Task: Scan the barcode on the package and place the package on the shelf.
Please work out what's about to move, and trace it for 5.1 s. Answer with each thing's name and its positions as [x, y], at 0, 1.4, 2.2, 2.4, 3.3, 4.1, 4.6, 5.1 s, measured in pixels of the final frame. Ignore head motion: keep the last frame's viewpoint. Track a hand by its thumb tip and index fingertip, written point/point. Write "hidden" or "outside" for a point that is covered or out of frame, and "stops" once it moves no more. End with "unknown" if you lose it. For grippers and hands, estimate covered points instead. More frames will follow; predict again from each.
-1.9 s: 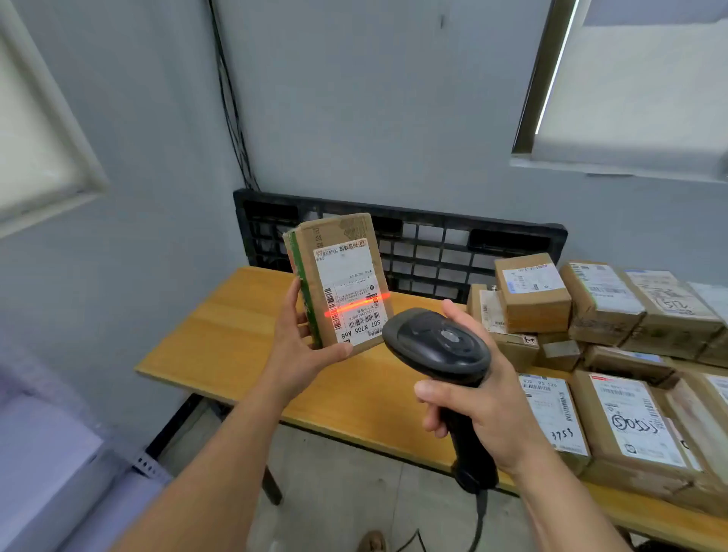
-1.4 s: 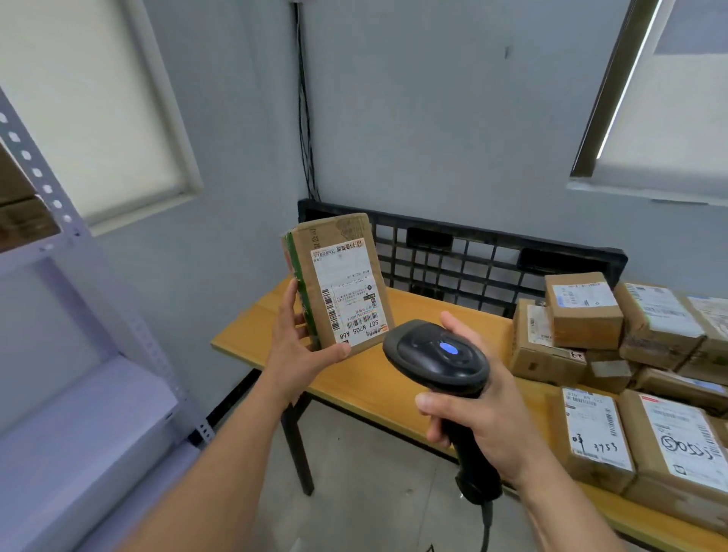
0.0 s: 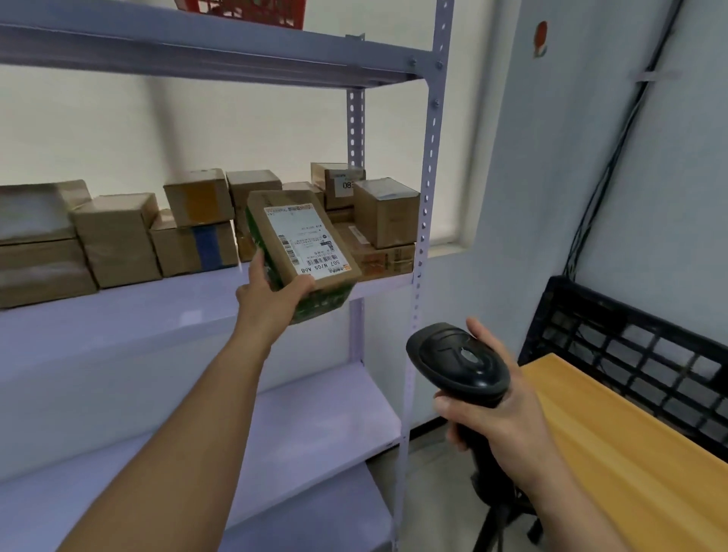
black handheld barcode scanner: [464, 382] [482, 385] outside outside hidden hidden hidden hidden
cardboard box with green tape: [303, 254] [320, 262] stops
left hand: [314, 273]/[264, 242] [334, 297]/[301, 265] outside/[682, 509] outside outside outside outside outside
right hand: [435, 410]/[463, 323] [451, 408]/[487, 326] outside outside unknown

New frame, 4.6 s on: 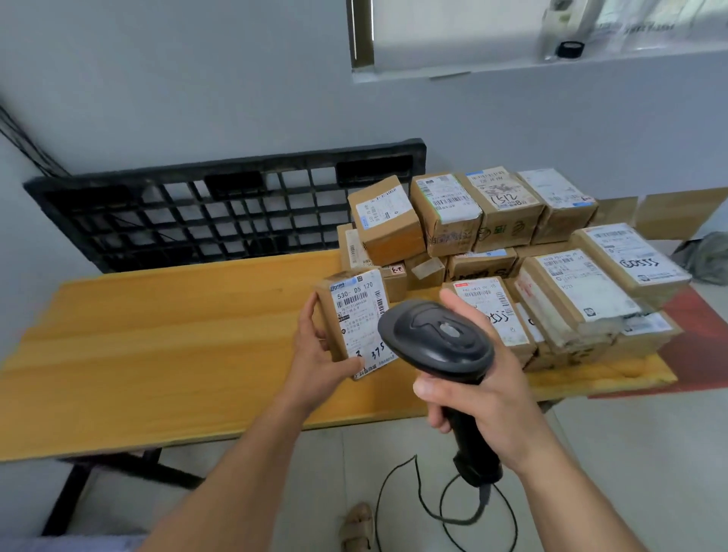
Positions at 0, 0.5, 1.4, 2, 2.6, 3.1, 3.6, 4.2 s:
black handheld barcode scanner: [445, 362] [409, 442] outside hidden hidden hidden outside outside
small cardboard box marked 3753: [358, 323] [289, 360] outside hidden hidden hidden hidden hidden
left hand: [363, 366]/[317, 292] [304, 404]/[231, 322] outside unknown
right hand: [415, 387]/[435, 286] [370, 499]/[384, 341] outside unknown

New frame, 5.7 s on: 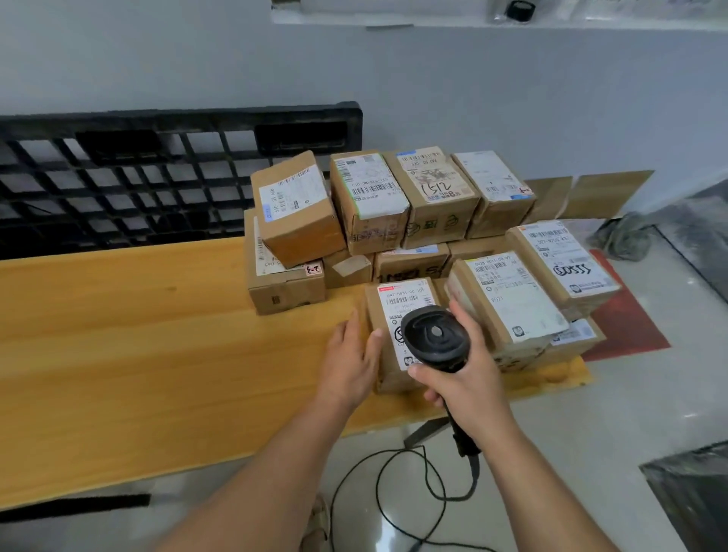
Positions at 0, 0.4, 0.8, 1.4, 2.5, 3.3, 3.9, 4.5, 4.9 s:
black handheld barcode scanner: [439, 353] [433, 354] [424, 375] [443, 531] outside hidden hidden hidden hidden
cardboard box with red-logo label and circled 5: [404, 330] [387, 338] [364, 353] [269, 368] outside hidden hidden hidden hidden
left hand: [378, 326]/[360, 299] [368, 341]/[356, 319] [375, 391]/[314, 331] [284, 445]/[168, 327] outside unknown
right hand: [408, 373]/[445, 299] [403, 373]/[439, 298] [392, 399]/[423, 317] outside/[416, 352] outside unknown

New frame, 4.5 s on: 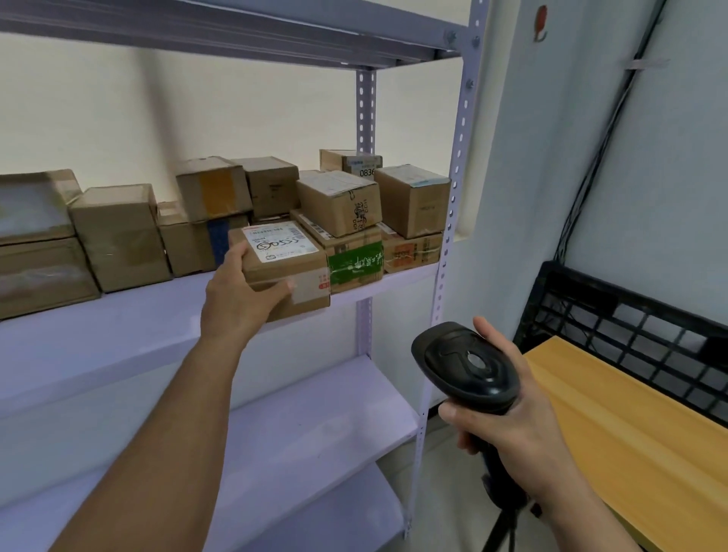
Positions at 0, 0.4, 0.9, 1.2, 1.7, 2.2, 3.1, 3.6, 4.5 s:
black handheld barcode scanner: [472, 386] [497, 391] [651, 461] outside outside outside outside outside hidden
left hand: [293, 278]/[249, 239] [290, 273]/[235, 235] [437, 377]/[395, 336] [606, 485]/[565, 431] outside outside outside outside outside
right hand: [440, 417]/[470, 324] [463, 423]/[498, 331] [601, 495]/[641, 381] outside outside outside outside outside outside

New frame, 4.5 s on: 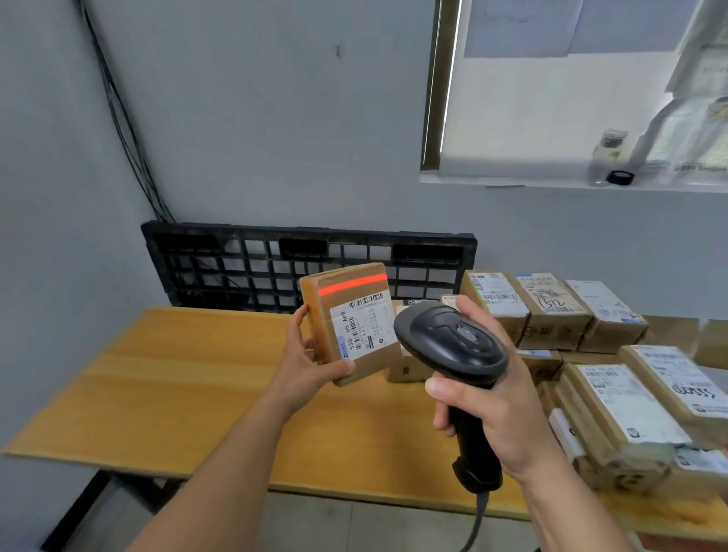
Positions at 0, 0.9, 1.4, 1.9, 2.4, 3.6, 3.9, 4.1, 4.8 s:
black handheld barcode scanner: [458, 364] [374, 456] outside hidden hidden hidden hidden hidden outside
cardboard box with orange tape: [351, 322] [223, 377] outside outside hidden hidden hidden hidden hidden
left hand: [354, 365]/[310, 304] [235, 434]/[158, 363] outside outside unknown
right hand: [423, 389]/[452, 296] [327, 515]/[357, 357] outside unknown

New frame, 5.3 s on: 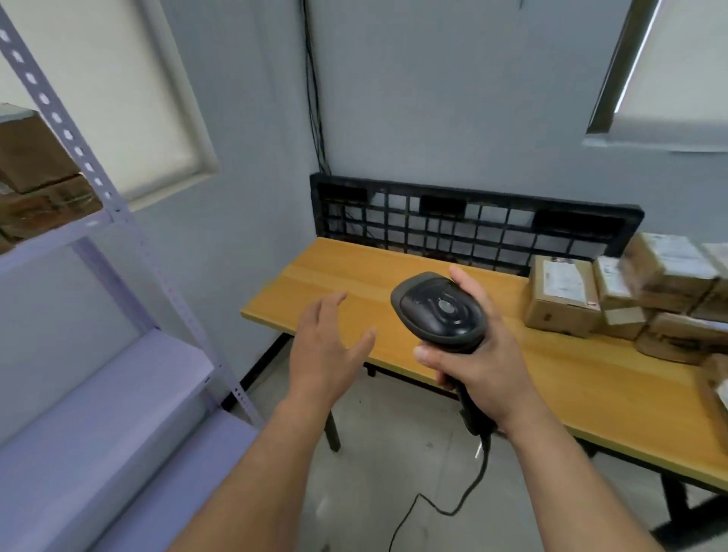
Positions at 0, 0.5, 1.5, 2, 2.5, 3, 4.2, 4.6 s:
black handheld barcode scanner: [446, 330] [606, 333] [612, 300] [599, 305] [603, 293] [616, 298] [513, 333] [333, 336]
cardboard box with black tape and small red sticker: [562, 295] [562, 295] [562, 295] [559, 286] [526, 268] [499, 247] [391, 262] [245, 282]
left hand: [372, 326]/[344, 288] [501, 316]/[475, 281] [544, 279]/[528, 272] [547, 278]/[535, 272] [530, 298]/[499, 250] [506, 292]/[465, 230] [399, 321]/[352, 256] [251, 344]/[193, 285]
right hand: [414, 356]/[444, 266] [566, 350]/[615, 276] [583, 307]/[618, 272] [573, 311]/[607, 279] [571, 300]/[608, 261] [581, 313]/[611, 250] [475, 356]/[512, 273] [310, 369]/[330, 275]

